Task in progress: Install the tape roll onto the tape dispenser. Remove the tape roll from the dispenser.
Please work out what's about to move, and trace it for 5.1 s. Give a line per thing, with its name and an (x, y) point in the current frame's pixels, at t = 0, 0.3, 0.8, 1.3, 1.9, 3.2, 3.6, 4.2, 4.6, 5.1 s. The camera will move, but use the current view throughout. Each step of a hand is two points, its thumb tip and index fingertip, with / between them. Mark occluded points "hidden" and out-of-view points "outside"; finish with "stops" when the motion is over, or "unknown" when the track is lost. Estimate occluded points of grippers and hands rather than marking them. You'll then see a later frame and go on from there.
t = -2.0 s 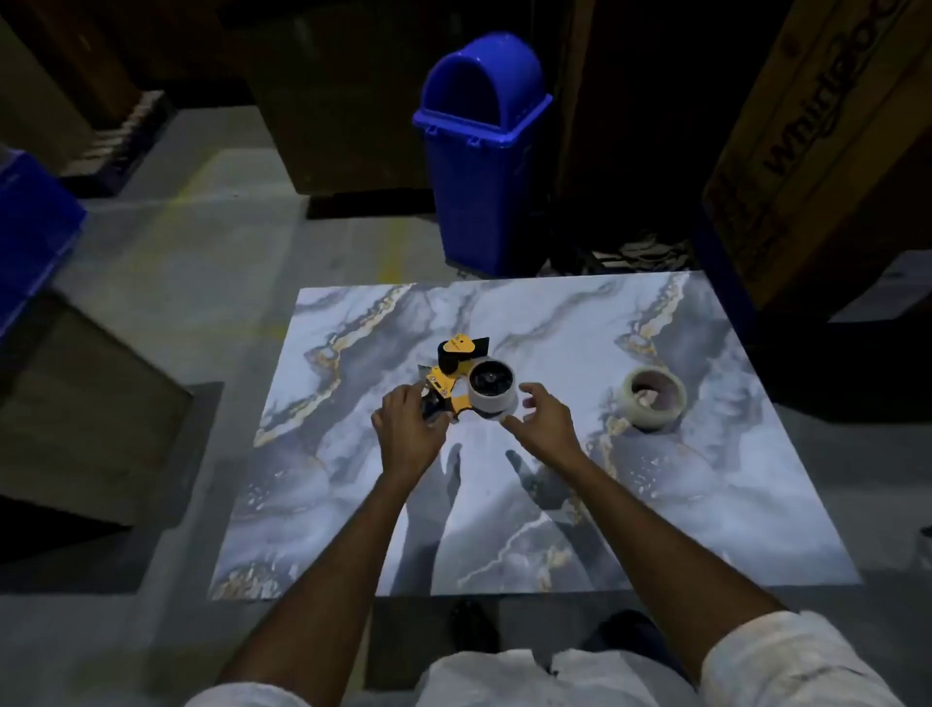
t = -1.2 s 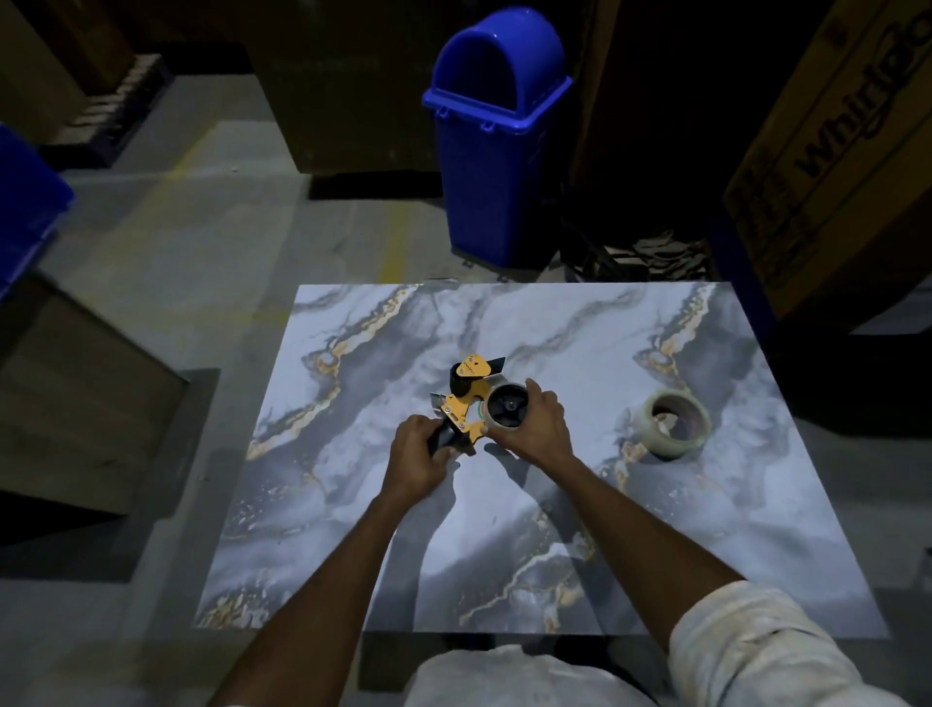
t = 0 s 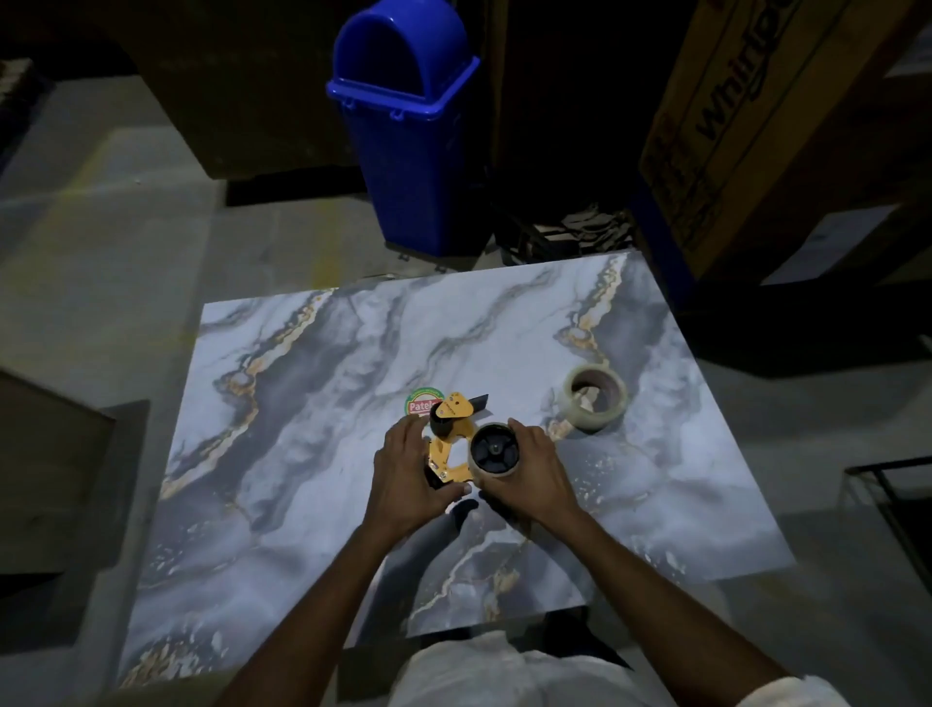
yellow and black tape dispenser: (451, 448) (467, 445) (466, 436) (458, 436) (463, 430) (453, 424) (437, 433) (434, 439) (419, 444) (419, 444)
thin, nearly empty tape roll: (494, 452) (514, 446) (507, 443) (489, 444) (505, 443) (532, 431) (623, 470) (682, 520) (714, 538) (714, 538)
left hand: (471, 489)/(431, 422) (494, 489)/(438, 408) (476, 483)/(443, 404) (471, 476)/(442, 403) (474, 473)/(441, 401) (464, 455)/(428, 391) (453, 466)/(406, 396) (455, 471)/(409, 417) (517, 440)/(483, 409) (546, 438)/(527, 419)
right hand: (474, 472)/(506, 426) (487, 481)/(516, 421) (466, 479)/(496, 417) (468, 480)/(492, 433) (492, 478)/(487, 433) (489, 457)/(493, 402) (568, 480)/(597, 439) (598, 510)/(658, 454) (575, 430)/(621, 386) (565, 415)/(617, 378)

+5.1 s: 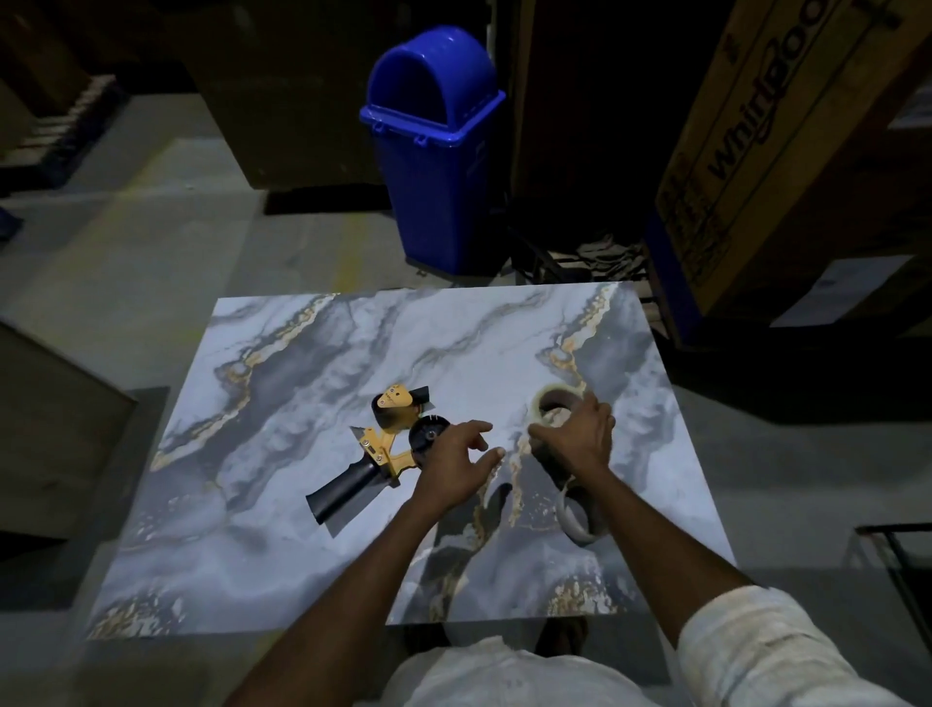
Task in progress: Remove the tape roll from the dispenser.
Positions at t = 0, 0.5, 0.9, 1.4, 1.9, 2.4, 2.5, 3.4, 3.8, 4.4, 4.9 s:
full clear tape roll: (558, 415) (495, 424) (482, 422) (475, 406) (471, 412) (467, 412) (467, 410) (474, 400) (459, 397) (457, 417) (450, 410)
left hand: (503, 448)/(489, 429) (469, 403)/(478, 432) (474, 403)/(473, 426) (460, 395)/(459, 413) (440, 389)/(446, 392) (450, 397)/(457, 403) (452, 398)/(458, 404) (458, 413)/(474, 402) (442, 383)/(455, 394) (445, 417)/(452, 419) (426, 395)/(448, 402)
right hand: (528, 430)/(585, 399) (495, 417)/(484, 422) (490, 408)/(500, 406) (478, 415)/(480, 403) (488, 454)/(485, 436) (471, 409)/(470, 411) (469, 406)/(474, 406) (485, 369)/(481, 389) (464, 430)/(461, 413) (463, 393)/(460, 409) (450, 437)/(443, 415)

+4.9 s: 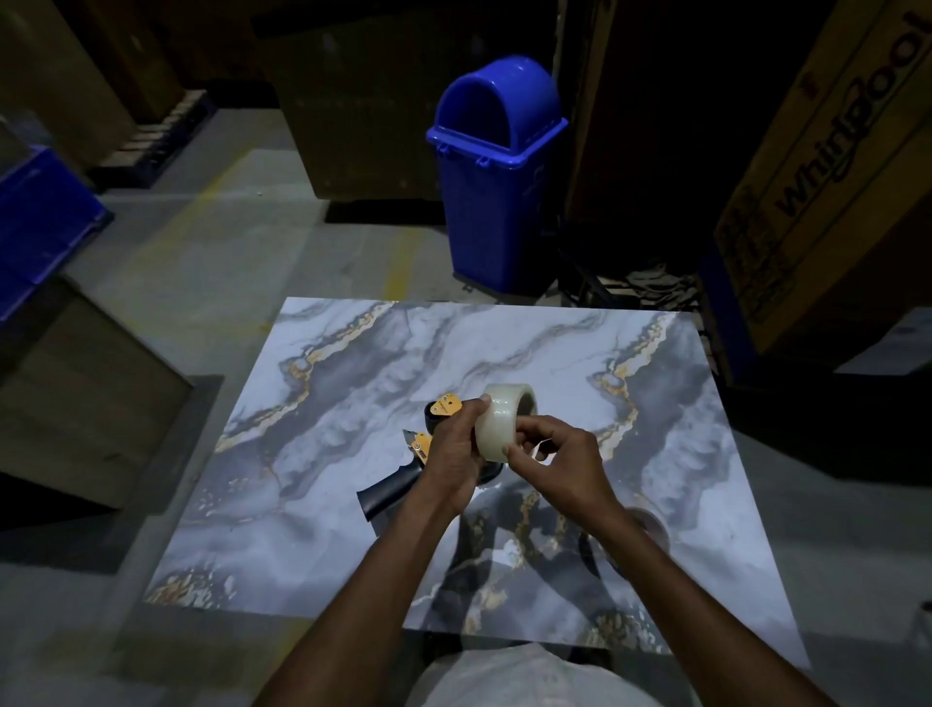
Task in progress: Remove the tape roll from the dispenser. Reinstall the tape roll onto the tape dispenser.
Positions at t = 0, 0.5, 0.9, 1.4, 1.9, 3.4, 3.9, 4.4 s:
full clear tape roll: (505, 423) (501, 434) (484, 440) (476, 443) (464, 450) (476, 479) (480, 473) (473, 436)
left hand: (487, 405)/(507, 415) (487, 430)/(504, 423) (473, 417)/(486, 417) (464, 437)/(483, 428) (449, 430)/(469, 435) (463, 446)/(476, 451) (461, 449)/(484, 456) (438, 448)/(433, 426)
right hand: (509, 449)/(505, 426) (510, 433)/(513, 426) (487, 465)/(485, 456) (480, 438)/(483, 436) (466, 461)/(473, 460) (490, 462)/(490, 440) (455, 507)/(500, 428) (484, 479)/(469, 399)

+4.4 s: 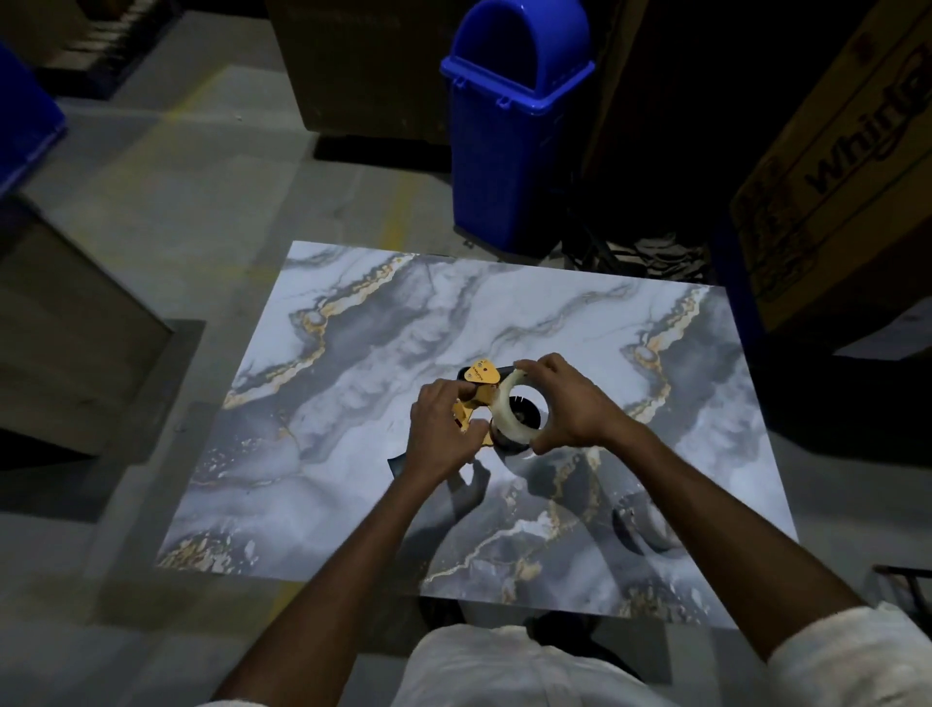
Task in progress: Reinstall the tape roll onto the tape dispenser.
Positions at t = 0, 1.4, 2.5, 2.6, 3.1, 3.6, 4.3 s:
yellow and black tape dispenser: (470, 414) (469, 416) (485, 425) (493, 431) (507, 438) stops
full clear tape roll: (520, 408) (510, 417) (524, 431) (530, 440) (537, 445) (542, 470) (552, 467)
left hand: (483, 419)/(474, 395) (482, 455)/(445, 400) (496, 465)/(459, 407) (497, 473)/(467, 409) (510, 480)/(485, 411) (514, 480)/(492, 408) (506, 472)/(492, 393)
right hand: (532, 453)/(516, 368) (524, 453)/(499, 384) (509, 473)/(528, 399) (513, 479)/(536, 407) (525, 456)/(541, 440) (536, 441)/(536, 443) (515, 433)/(519, 418)

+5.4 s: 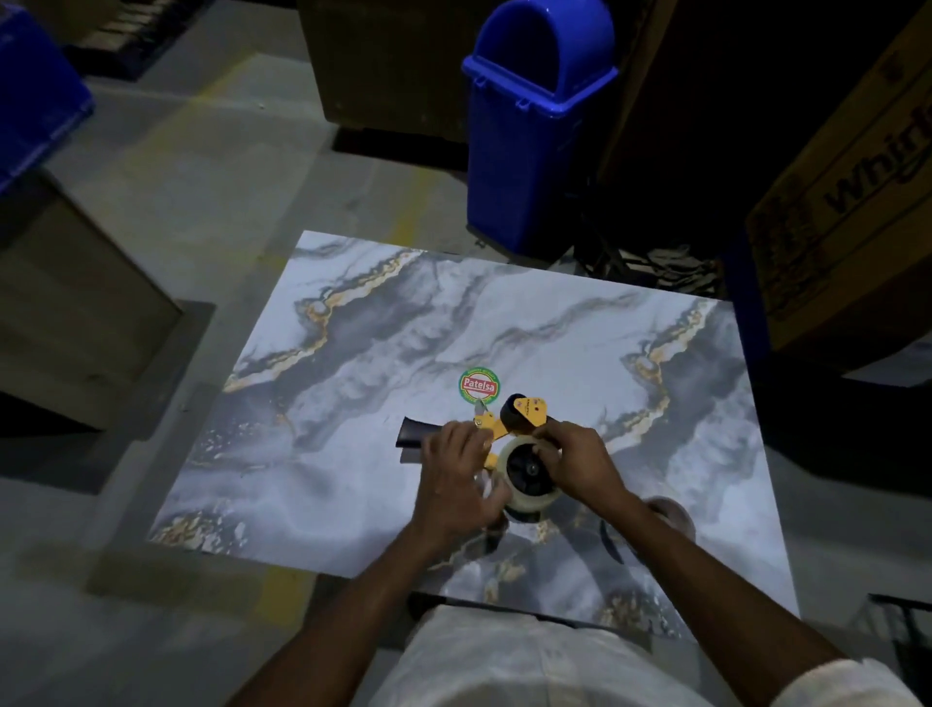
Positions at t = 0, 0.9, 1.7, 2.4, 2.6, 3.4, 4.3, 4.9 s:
yellow and black tape dispenser: (497, 430) (497, 423) (510, 375) (502, 382) (501, 380) (498, 389) (501, 400) (513, 414)
full clear tape roll: (529, 472) (509, 477) (510, 443) (506, 458) (506, 457) (507, 467) (504, 473) (523, 472)
left hand: (499, 476)/(487, 440) (476, 412)/(494, 447) (496, 364)/(515, 367) (490, 367)/(514, 375) (488, 367)/(514, 373) (481, 378)/(510, 390) (487, 389)/(511, 408) (511, 419)/(496, 413)
right hand: (541, 446)/(536, 439) (529, 439)/(536, 412) (526, 421)/(522, 397) (523, 411)/(530, 413) (520, 411)/(523, 406) (521, 421)/(530, 416) (531, 428)/(529, 429) (539, 424)/(542, 427)

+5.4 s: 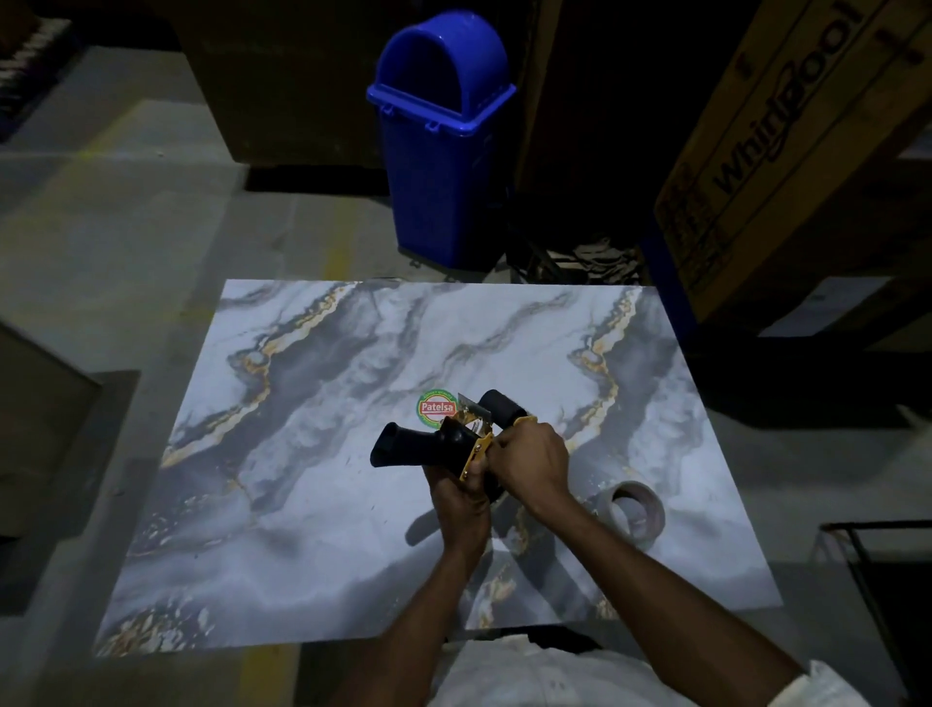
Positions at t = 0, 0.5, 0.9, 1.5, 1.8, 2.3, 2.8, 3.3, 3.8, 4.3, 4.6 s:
yellow and black tape dispenser: (475, 442) (465, 443) (455, 444) (460, 436) (458, 448) (448, 460) (454, 458) (449, 451) (465, 460) (473, 470) (472, 472)
left hand: (475, 442)/(456, 438) (482, 447)/(447, 433) (463, 450)/(446, 439) (460, 474)/(441, 420) (469, 486)/(449, 471) (466, 492)/(422, 457) (473, 484)/(407, 412) (476, 495)/(396, 432) (495, 475)/(438, 444) (485, 489)/(437, 463) (487, 490)/(436, 463)
right hand: (497, 450)/(499, 460) (491, 448)/(491, 446) (478, 443)/(485, 442) (473, 432)/(484, 428) (473, 448)/(482, 445) (465, 447)/(475, 458) (465, 417)/(472, 434) (466, 404)/(474, 412) (485, 422)/(488, 432) (509, 476)/(510, 483) (514, 486)/(514, 493)

